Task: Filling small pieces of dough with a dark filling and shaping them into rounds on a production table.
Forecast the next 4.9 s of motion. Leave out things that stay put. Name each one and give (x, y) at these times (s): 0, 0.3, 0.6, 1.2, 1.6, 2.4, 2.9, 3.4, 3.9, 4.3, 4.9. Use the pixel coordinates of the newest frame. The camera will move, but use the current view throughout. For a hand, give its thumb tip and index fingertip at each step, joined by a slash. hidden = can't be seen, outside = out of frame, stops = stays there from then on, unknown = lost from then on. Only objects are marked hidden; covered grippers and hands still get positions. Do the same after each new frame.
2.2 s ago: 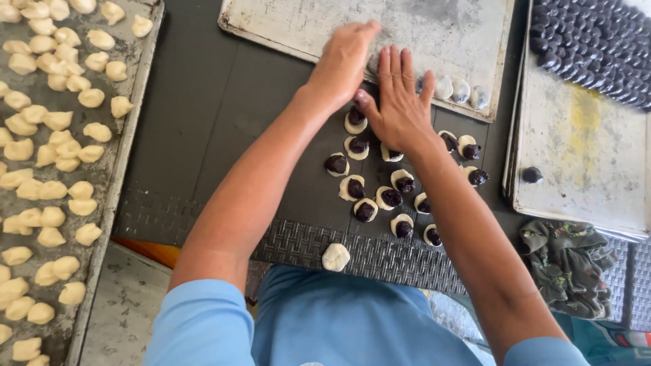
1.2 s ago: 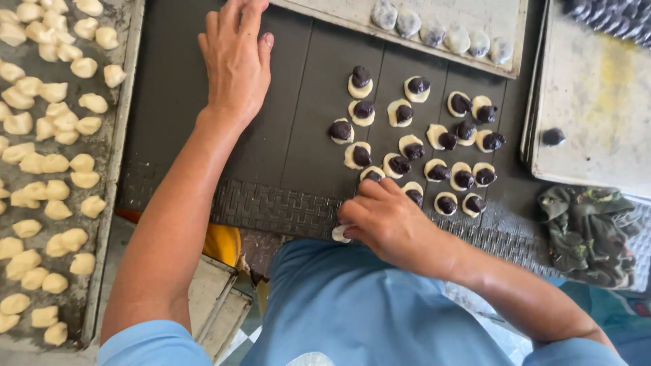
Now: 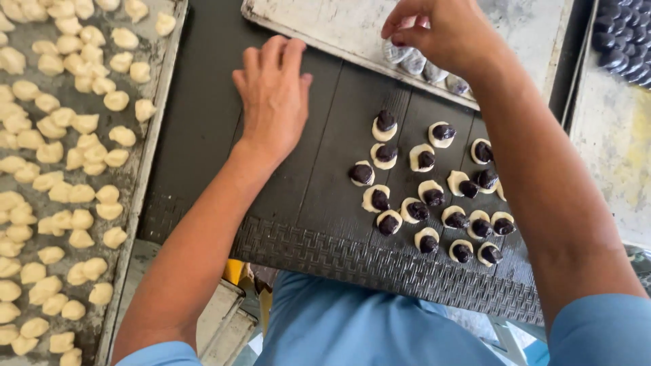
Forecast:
sealed pale dough round: (405, 24) (391, 40) (385, 52) (372, 50) (384, 51) (384, 51) (384, 51) hidden hidden hidden hidden
dough piece with dark filling: (361, 174) (361, 174) (361, 174) (361, 174) (362, 172) (368, 179) (349, 193) (352, 228) (337, 222) (331, 228) (331, 228)
left hand: (306, 76)/(306, 52) (392, 51)/(397, 2) (385, 59)/(399, 36) (367, 43)/(386, 11) (369, 181)/(373, 161) (371, 198)/(367, 186) (361, 205)/(349, 202) (355, 236)/(356, 218) (337, 228)/(345, 211) (329, 244)/(321, 224) (327, 253)/(328, 235)
right hand: (393, 40)/(381, 33) (405, 56)/(410, 18) (401, 68)/(406, 38) (364, 79)/(390, 26) (404, 129)/(397, 123) (384, 196)/(384, 183) (358, 241)/(363, 217) (357, 255)/(365, 245) (333, 256)/(343, 245) (336, 249)/(341, 234) (328, 231)/(338, 232)

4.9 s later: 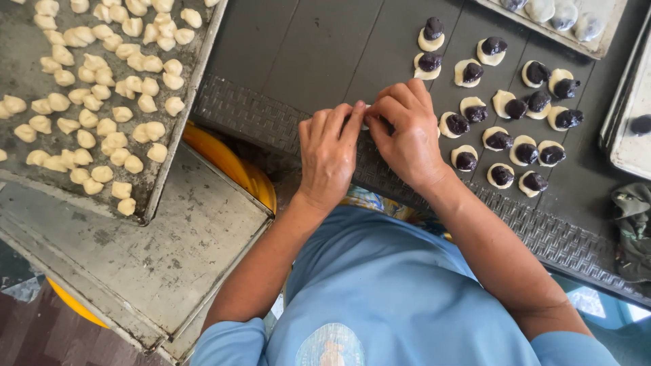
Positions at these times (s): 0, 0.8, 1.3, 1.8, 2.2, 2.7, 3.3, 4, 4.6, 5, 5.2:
dough piece with dark filling: (415, 107) (415, 107) (415, 107) (413, 103) (418, 110) (421, 78) (399, 72) (376, 74) (374, 80) (378, 75) (372, 75)
left hand: (360, 124)/(364, 107) (304, 113)/(293, 88) (396, 116)/(401, 103) (416, 119)/(424, 90) (419, 104)/(436, 84) (444, 73)/(434, 101) (398, 56)/(396, 62) (366, 83)/(365, 55) (361, 83)/(373, 65) (367, 74)/(377, 69) (357, 72)/(368, 57)
right hand: (363, 115)/(372, 114) (310, 103)/(307, 34) (427, 65)/(427, 56) (424, 116)/(422, 115) (411, 123)/(422, 110) (433, 78)/(444, 64) (414, 68)/(419, 56) (388, 76)/(390, 58) (382, 73)/(385, 71) (381, 80)/(386, 78) (370, 58)/(377, 58)

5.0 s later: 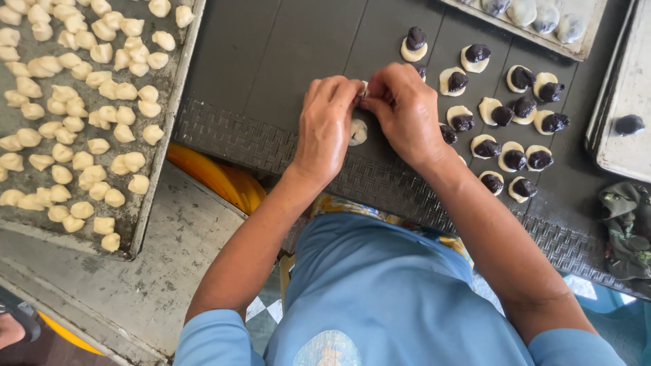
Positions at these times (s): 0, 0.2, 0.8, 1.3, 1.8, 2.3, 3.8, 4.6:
dough piece with dark filling: (419, 72) (419, 72) (419, 72) (417, 78) (410, 88) (420, 80) (411, 81) (415, 94)
left hand: (351, 94)/(361, 89) (341, 93)/(351, 78) (363, 107)/(376, 75) (416, 79)/(420, 60) (409, 87)/(419, 65) (419, 77)/(416, 74) (401, 85)/(405, 72) (406, 86)/(411, 88)
right hand: (366, 97)/(371, 96) (353, 77)/(360, 77) outside (429, 61)/(428, 55) (416, 86)/(412, 85) (420, 86)/(425, 73) (412, 89)/(423, 73) (413, 84)/(421, 88)

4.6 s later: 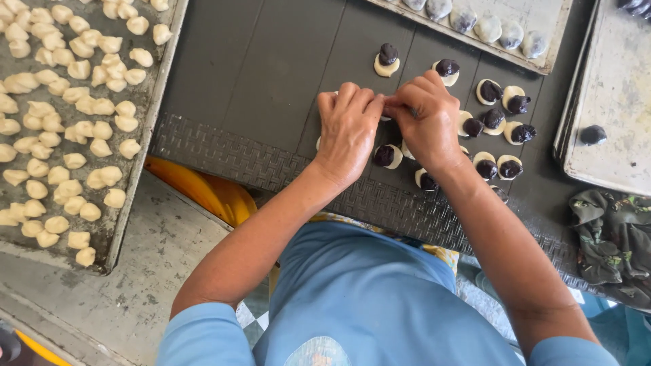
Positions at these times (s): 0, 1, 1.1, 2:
dough piece with dark filling: (387, 157) (387, 157) (387, 157) (392, 169)
left hand: (375, 103)/(380, 105) (388, 116)/(399, 94) (386, 130)/(399, 103) (394, 165)/(408, 159)
right hand: (383, 101)/(390, 105) (432, 67)/(446, 28) (425, 96)/(426, 82) (399, 172)/(403, 163)

